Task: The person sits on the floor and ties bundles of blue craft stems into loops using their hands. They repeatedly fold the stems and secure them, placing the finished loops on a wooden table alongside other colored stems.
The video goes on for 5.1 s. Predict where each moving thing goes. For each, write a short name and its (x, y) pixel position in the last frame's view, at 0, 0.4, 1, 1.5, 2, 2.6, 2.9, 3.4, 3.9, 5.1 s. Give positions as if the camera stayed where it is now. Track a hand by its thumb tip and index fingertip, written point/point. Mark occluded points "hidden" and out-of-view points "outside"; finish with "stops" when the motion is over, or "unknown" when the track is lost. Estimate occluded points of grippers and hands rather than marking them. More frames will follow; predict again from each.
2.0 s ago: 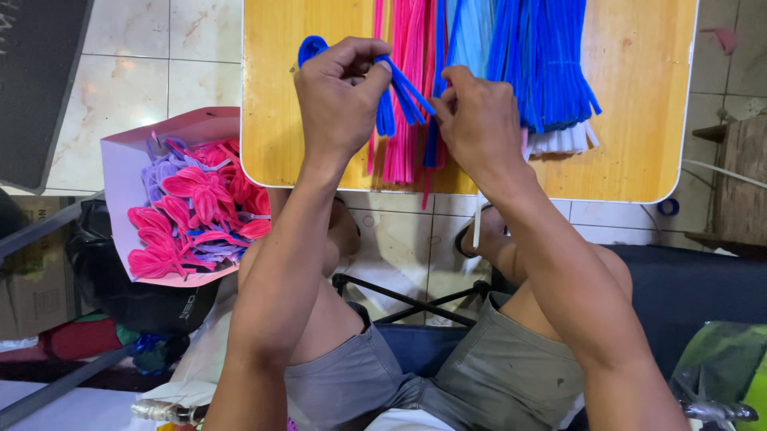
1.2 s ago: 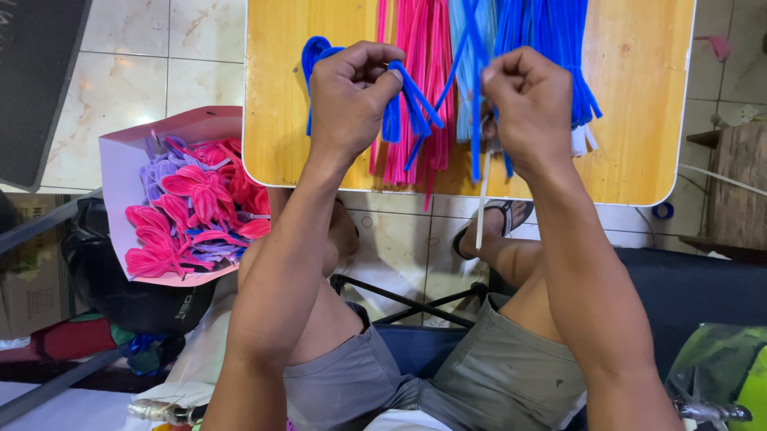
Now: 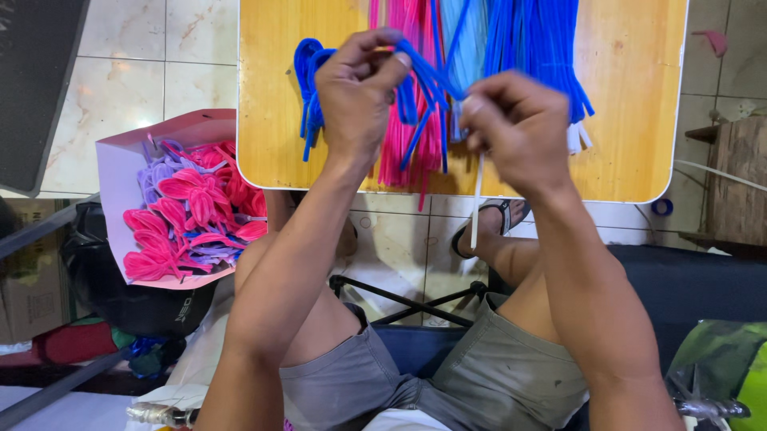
blue pipe cleaner bundle: (419, 81) (440, 102) (421, 136) (448, 147) (476, 110) (451, 147) (464, 118) (439, 151) (440, 120) (449, 116)
single blue pipe cleaner: (441, 79) (429, 78) (460, 106) hidden hidden hidden hidden hidden hidden hidden
left hand: (407, 54)/(401, 36) (428, 76)/(430, 52) (435, 96)/(443, 103) (466, 130)/(477, 128) (465, 114)/(475, 138) (455, 142)/(449, 164) (454, 128)/(452, 149) (452, 129)/(452, 148) (444, 117)/(442, 117) (441, 126)/(445, 116)
right hand: (465, 101)/(466, 100) (439, 98)/(441, 110) (492, 86)/(475, 88) (490, 90)/(477, 98) (523, 74)/(508, 82) (462, 145)/(463, 129) (457, 120)/(478, 126) (449, 130)/(459, 135) (456, 106)/(453, 110) (446, 127)/(455, 141)

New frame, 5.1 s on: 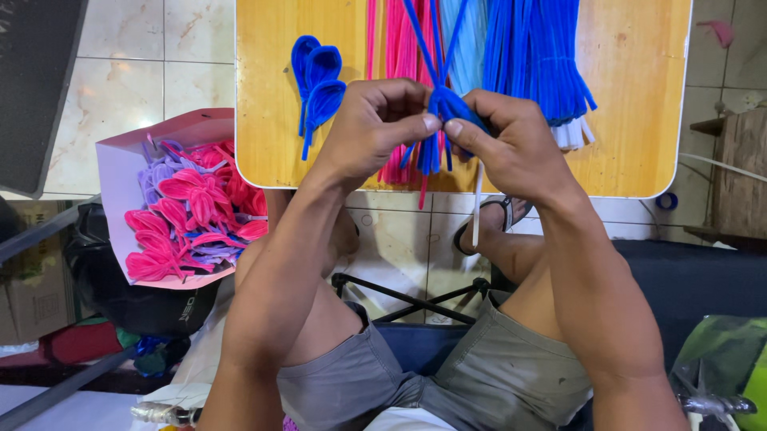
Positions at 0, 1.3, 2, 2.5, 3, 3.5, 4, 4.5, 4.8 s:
left hand: (440, 123)/(444, 113) (435, 115)/(441, 113) (426, 116)/(431, 106) (432, 115)/(424, 134) (439, 101)/(428, 120) (453, 111)/(443, 120) (437, 93)/(426, 112) (420, 72)/(408, 66) (416, 79)/(416, 81)
right hand: (445, 124)/(454, 138) (440, 130)/(451, 151) (434, 132)/(449, 160) (442, 137)/(457, 165) (436, 132)/(435, 137) (426, 149)/(431, 150) (415, 146)/(414, 161) (438, 132)/(434, 165) (447, 139)/(465, 177)

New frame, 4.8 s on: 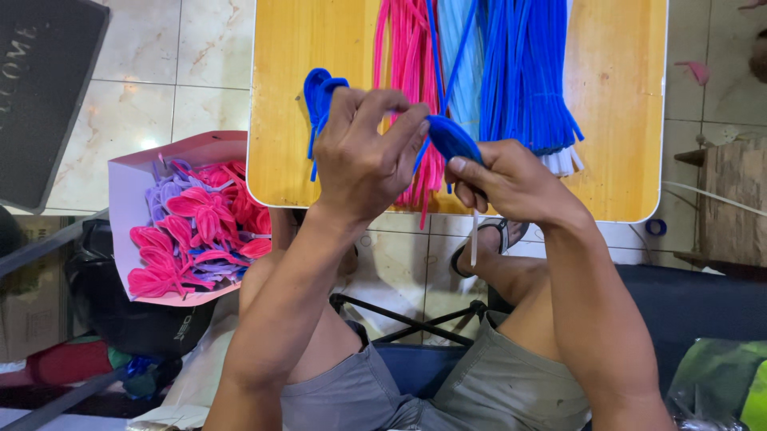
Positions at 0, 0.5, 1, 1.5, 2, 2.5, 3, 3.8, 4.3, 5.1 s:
blue pipe cleaner bundle: (453, 140) (452, 132) (458, 147) (429, 137) (425, 137) (431, 161) (446, 179) (434, 169) (439, 162) (448, 178)
left hand: (421, 110)/(421, 112) (436, 138)/(435, 144) (443, 147)/(441, 150) (430, 121)/(419, 144) (429, 118)/(419, 144) (428, 159)/(439, 148) (436, 174)/(431, 189) (431, 169)/(431, 182) (437, 163)/(438, 180) (443, 180)/(441, 195)
right hand: (448, 164)/(465, 199) (444, 155)/(438, 183) (429, 174)/(446, 197) (449, 141)/(427, 161) (434, 155)/(441, 186) (454, 177)/(458, 194) (450, 187)/(447, 179) (439, 181)/(434, 167) (442, 166)/(436, 163) (475, 144)/(479, 146)

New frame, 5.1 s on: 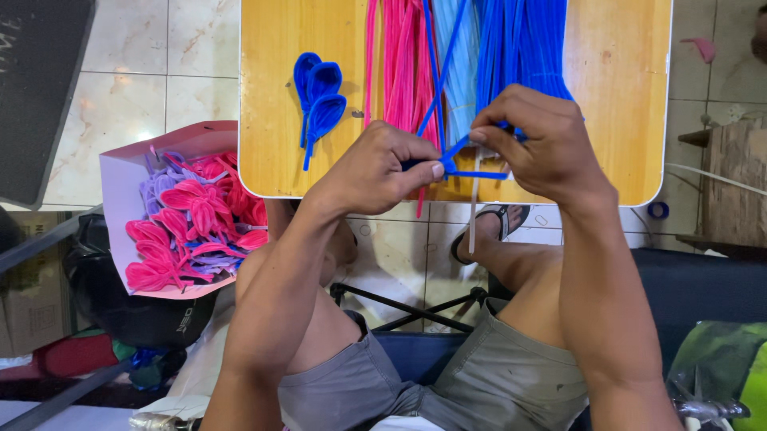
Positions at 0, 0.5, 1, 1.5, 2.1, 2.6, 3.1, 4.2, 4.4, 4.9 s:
blue pipe cleaner bundle: (443, 165) (427, 128) (447, 152) (438, 150) (433, 145) (421, 183) (421, 167) (435, 140) (444, 154) (432, 147)
left hand: (438, 168)/(436, 183) (421, 131)/(426, 129) (450, 166)/(456, 167) (434, 157)/(440, 152) (437, 152)/(446, 138) (431, 189)/(434, 190) (434, 170)/(434, 172) (437, 111)/(442, 104) (448, 124)/(453, 117) (424, 134)/(435, 117)
right hand: (471, 129)/(475, 131) (430, 160)/(431, 159) (448, 147)/(454, 155) (441, 137)/(444, 135) (489, 151)/(482, 104) (442, 176)/(450, 185) (440, 168)/(444, 169) (435, 143)/(441, 153) (423, 149)/(427, 160) (431, 148)/(439, 179)

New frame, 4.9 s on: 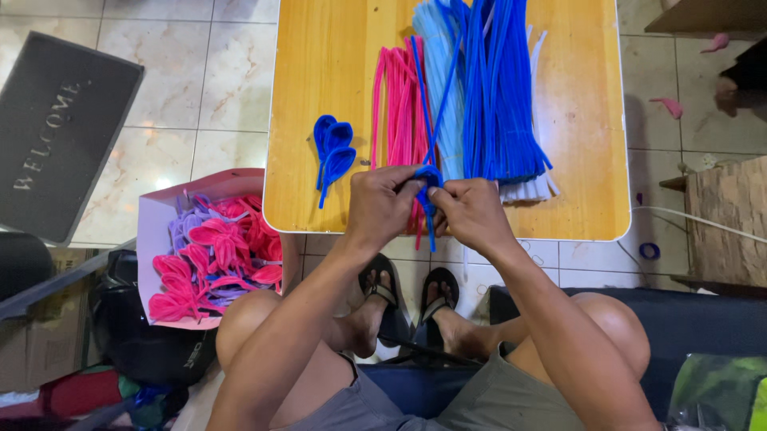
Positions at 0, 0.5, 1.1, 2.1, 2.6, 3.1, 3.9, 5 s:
blue pipe cleaner bundle: (428, 192) (426, 207) (418, 206) (334, 145) (334, 155) stops
single blue pipe cleaner: (425, 117) (425, 117) (425, 117) (425, 117) (426, 128) (376, 168) (420, 198) (397, 172)
left hand: (421, 181)/(430, 167) (432, 194)/(441, 191) (428, 190)/(436, 185) (378, 151)/(370, 140) (414, 187)/(423, 177) (331, 109)/(350, 108) (430, 169)/(430, 182) (381, 138)/(387, 147)
right hand: (428, 192)/(435, 218) (440, 188)/(437, 181) (442, 182)/(431, 182) (441, 184)/(439, 178) (433, 194)/(429, 177) (432, 226)/(424, 215) (431, 187)/(436, 179) (431, 189)/(417, 196)

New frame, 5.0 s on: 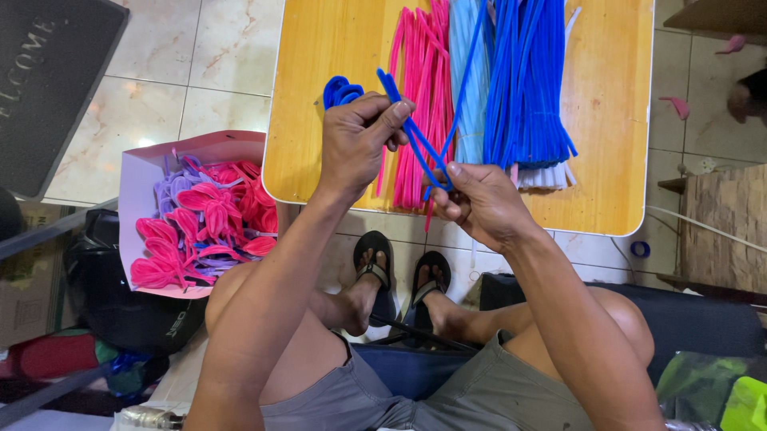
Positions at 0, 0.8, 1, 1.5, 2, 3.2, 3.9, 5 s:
single blue pipe cleaner: (417, 144) (455, 165) (455, 175) (465, 181) (458, 181) (417, 133) (410, 127) (440, 127)
left hand: (403, 104)/(408, 115) (455, 181)/(439, 194) (451, 189)/(440, 201) (460, 199)/(449, 210) (461, 178)/(459, 182) (401, 111)/(406, 130) (401, 110)/(406, 125) (453, 154)/(441, 172)
right hand: (449, 166)/(432, 173) (470, 149)/(462, 147) (474, 145)/(468, 153) (478, 146)/(475, 155) (465, 153)/(464, 162) (448, 162)/(443, 176) (458, 170)/(459, 168) (453, 175)/(446, 165)

